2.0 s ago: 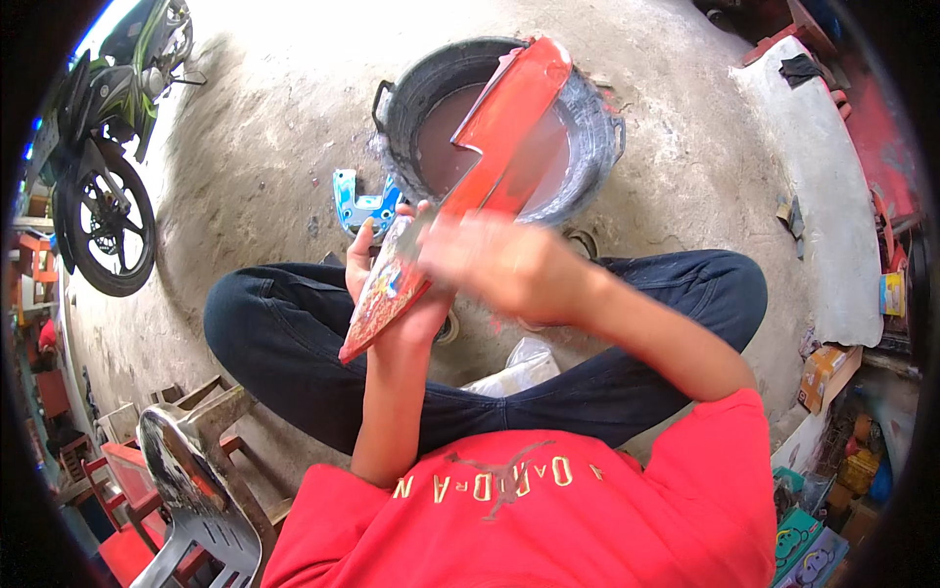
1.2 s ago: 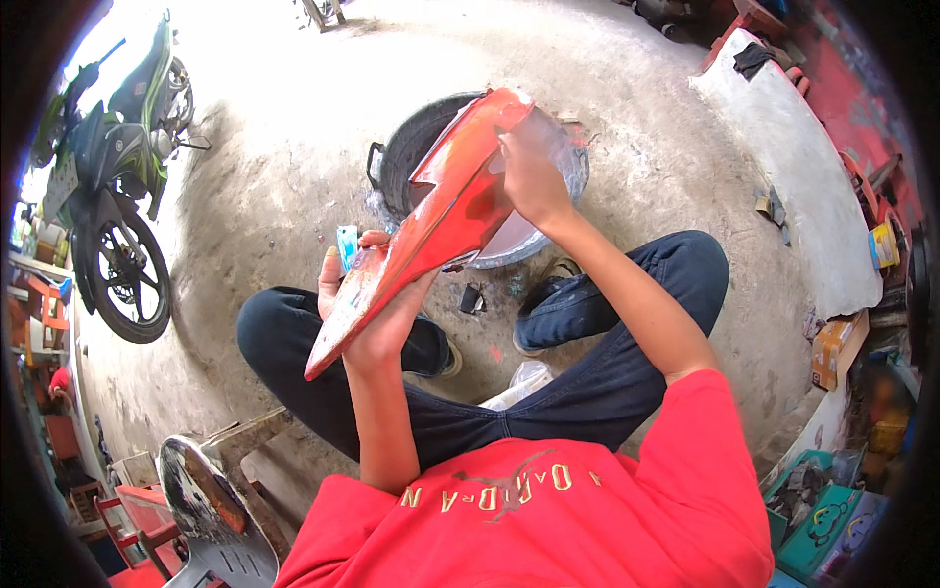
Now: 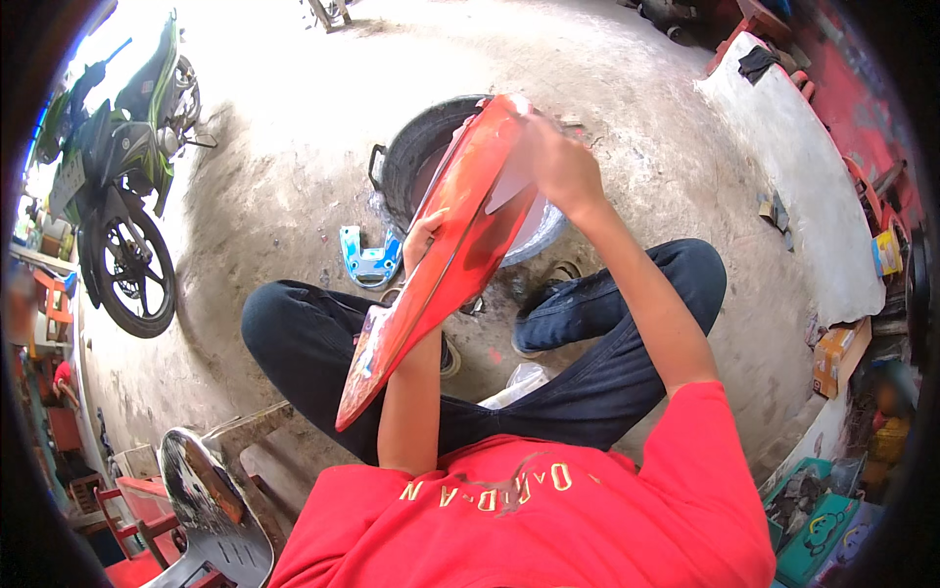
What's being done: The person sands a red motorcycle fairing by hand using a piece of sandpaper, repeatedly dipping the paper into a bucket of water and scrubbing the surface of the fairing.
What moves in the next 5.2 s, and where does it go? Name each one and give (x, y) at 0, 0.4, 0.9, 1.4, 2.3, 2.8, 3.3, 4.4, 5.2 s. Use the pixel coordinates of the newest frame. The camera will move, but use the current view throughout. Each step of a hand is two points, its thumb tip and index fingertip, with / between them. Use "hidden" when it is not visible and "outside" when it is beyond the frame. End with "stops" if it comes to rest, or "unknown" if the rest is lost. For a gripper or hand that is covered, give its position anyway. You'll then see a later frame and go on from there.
red motorcycle fairing: (452, 243) (454, 253) (452, 240) (453, 247) (448, 268) (452, 250) (448, 255) (452, 240) (450, 231)
piece of gray sandpaper: hidden (460, 185) (487, 138) (442, 189) (426, 232) (491, 144) (434, 216) hidden (481, 156)
left hand: (442, 209)/(474, 194) (423, 227)/(463, 210) (399, 229)/(460, 208) (390, 240)/(444, 212) (387, 241)/(438, 212) (403, 234)/(459, 217) (389, 243)/(434, 218) (403, 236)/(436, 221) (407, 233)/(451, 213)
right hand: (532, 142)/(525, 133) (485, 206)/(465, 184) (502, 160)/(485, 141) (478, 211)/(453, 194) (458, 261)/(435, 234) (496, 175)/(483, 161) (469, 236)/(440, 218) (470, 214)/(449, 195) (504, 180)/(487, 156)

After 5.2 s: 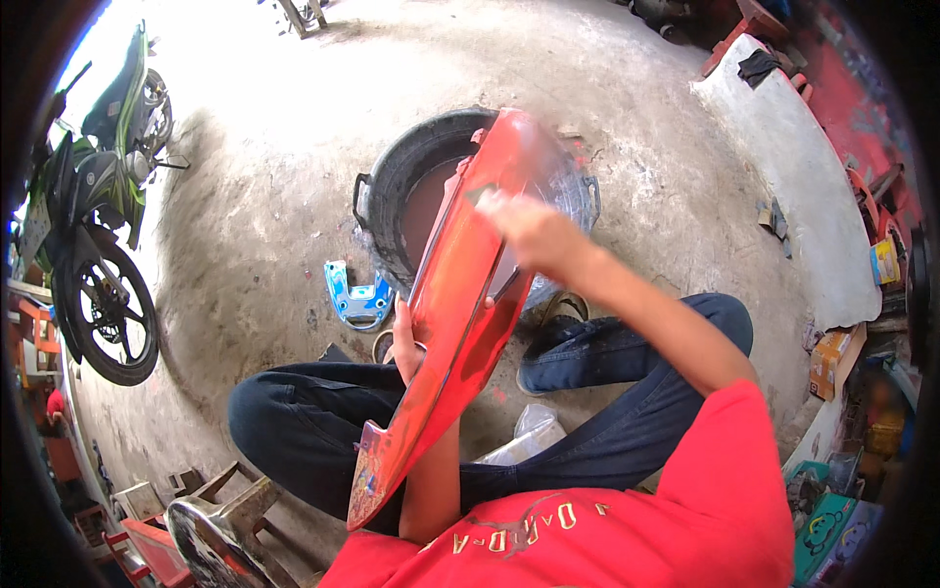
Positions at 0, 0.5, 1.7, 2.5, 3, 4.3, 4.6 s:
red motorcycle fairing: (457, 301) (458, 309) (454, 305) (455, 305) (448, 299) (453, 327) (449, 341)
piece of gray sandpaper: (483, 197) (437, 263) (459, 225) (467, 193) (440, 221) (436, 298) (429, 314)
left hand: (406, 307)/(456, 279) (387, 309)/(441, 277) (376, 305)/(435, 271) (391, 301)/(458, 275) (380, 311)/(442, 280) (381, 306)/(439, 277) (377, 309)/(431, 285)
right hand: (511, 225)/(490, 197) (487, 286)/(451, 268) (504, 244)/(475, 219) (496, 229)/(470, 205) (474, 238)/(443, 224) (481, 328)/(449, 308) (479, 330)/(448, 312)

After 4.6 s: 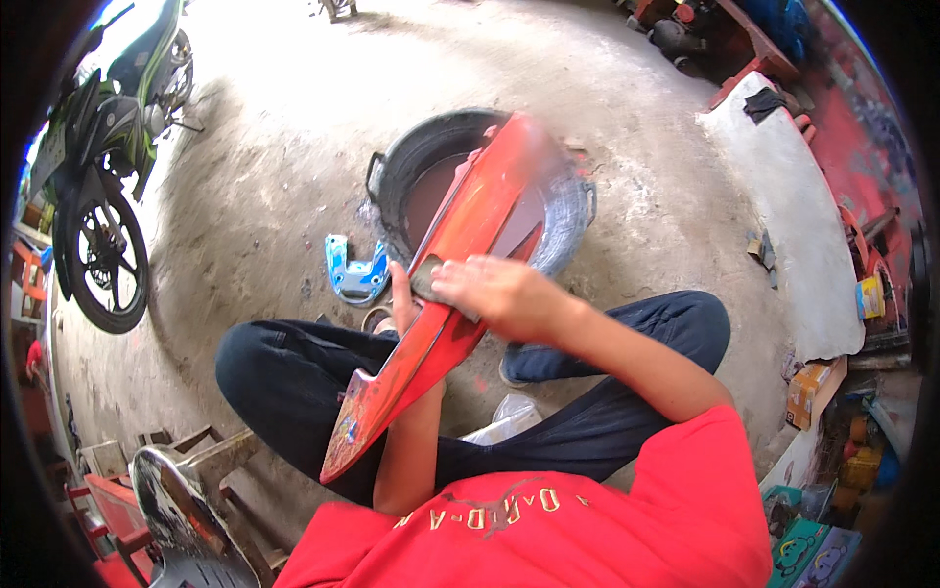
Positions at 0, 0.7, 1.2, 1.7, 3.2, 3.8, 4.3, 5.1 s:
piece of gray sandpaper: (429, 276) (475, 213) (431, 276) (434, 264) (458, 243) (477, 230) (479, 216) (420, 284)
left hand: (380, 267)/(436, 247) (403, 255)/(468, 237) (390, 267)/(451, 249) (380, 279)/(448, 248) (386, 273)/(451, 240) (382, 276)/(454, 244) (385, 271)/(455, 240) (384, 273)/(440, 243)
right hand: (473, 298)/(447, 277) (503, 240)/(489, 215) (475, 300)/(445, 278) (471, 294)/(445, 271) (491, 273)/(466, 250) (500, 271)/(479, 244) (495, 264)/(473, 238) (468, 293)/(446, 263)

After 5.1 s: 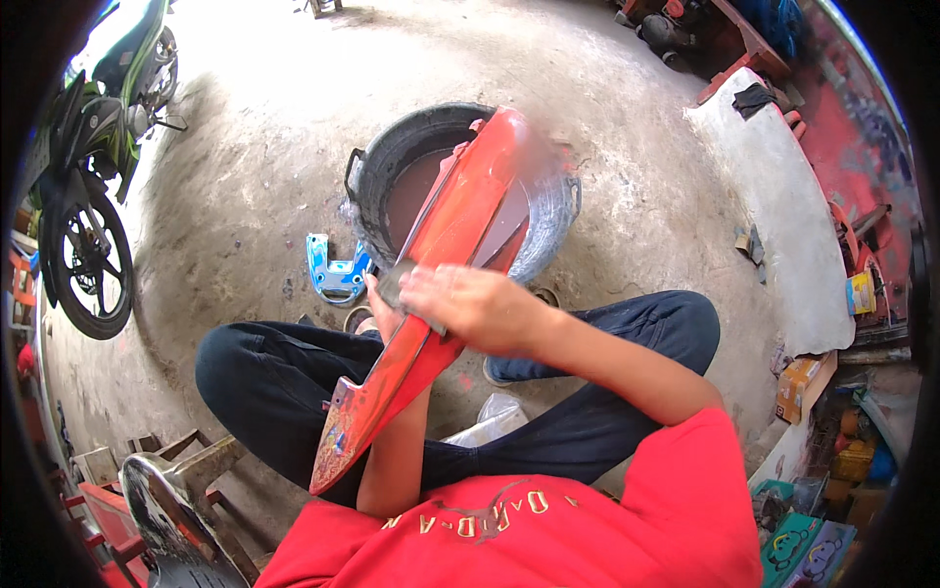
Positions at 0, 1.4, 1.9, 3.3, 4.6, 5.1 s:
piece of gray sandpaper: (399, 285) (469, 188) (399, 292) (475, 193) (474, 195) (444, 221)
left hand: (364, 274)/(420, 241) (367, 268)/(437, 239) (374, 265)/(441, 236) (370, 268)/(434, 238) (367, 271)/(434, 248) (371, 270)/(427, 246)
right hand: (449, 293)/(426, 262) (480, 236)/(456, 211) (454, 296)/(422, 275) (483, 250)/(468, 220) (483, 246)/(464, 223) (471, 263)/(446, 239)

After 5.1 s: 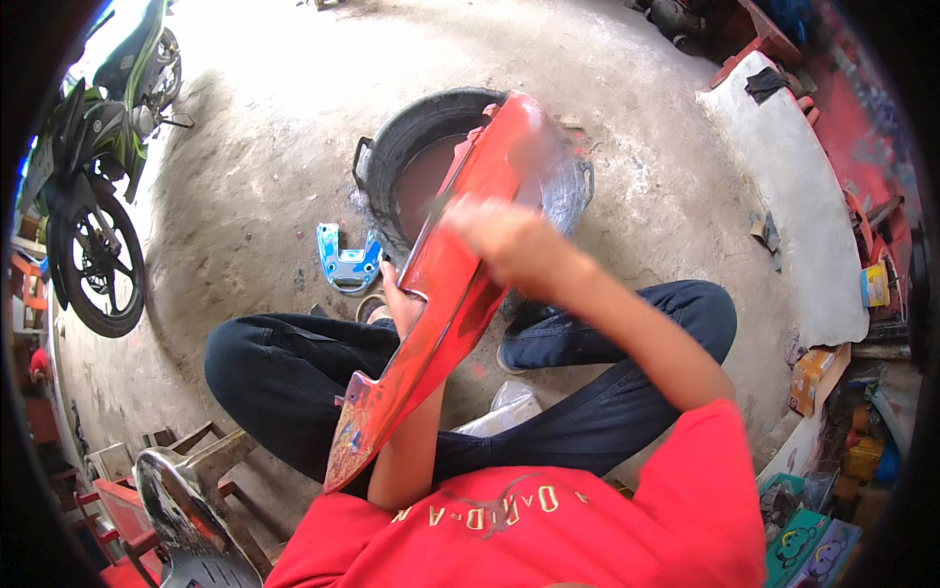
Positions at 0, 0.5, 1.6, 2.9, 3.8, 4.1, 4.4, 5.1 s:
piece of gray sandpaper: (442, 212) (425, 227) (479, 161) (513, 132) (467, 175) (471, 185) (425, 241) (431, 246)
right hand: (472, 253)/(445, 230) (470, 241)/(443, 216) (490, 216)/(468, 184) (516, 167)/(506, 145) (478, 236)/(455, 204) (473, 255)/(455, 221) (466, 287)/(438, 261) (461, 300)/(436, 274)

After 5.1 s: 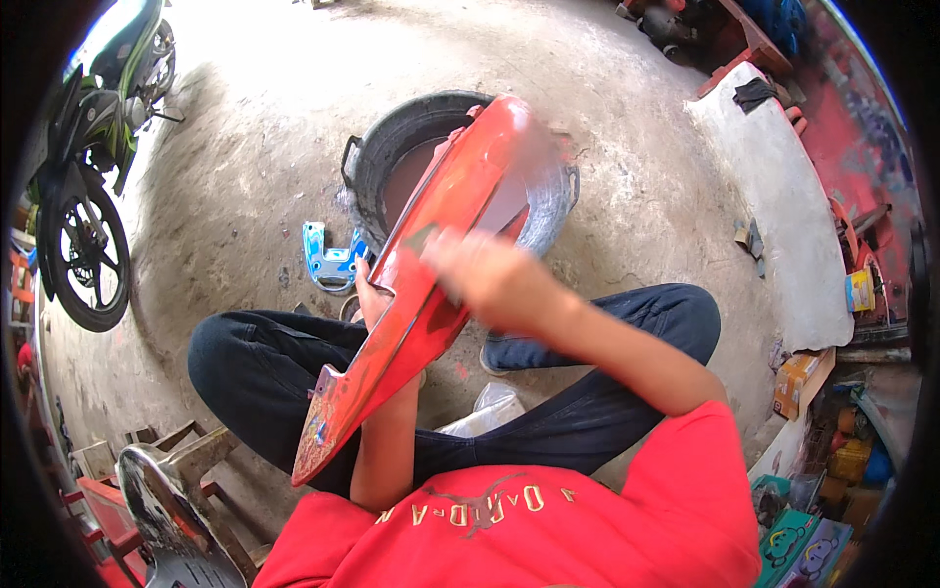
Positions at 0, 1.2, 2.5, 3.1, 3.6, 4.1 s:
piece of gray sandpaper: (423, 241) (413, 241) (381, 276) (423, 224) (441, 220) (426, 246)
left hand: (351, 260)/(417, 233) (351, 258)/(411, 231) (348, 263)/(393, 246) (361, 254)/(420, 230) stops
right hand: (451, 295)/(427, 269) (461, 252)/(437, 231) (438, 278)/(410, 255) (467, 253)/(439, 231) (475, 265)/(447, 244) (470, 274)/(442, 248)

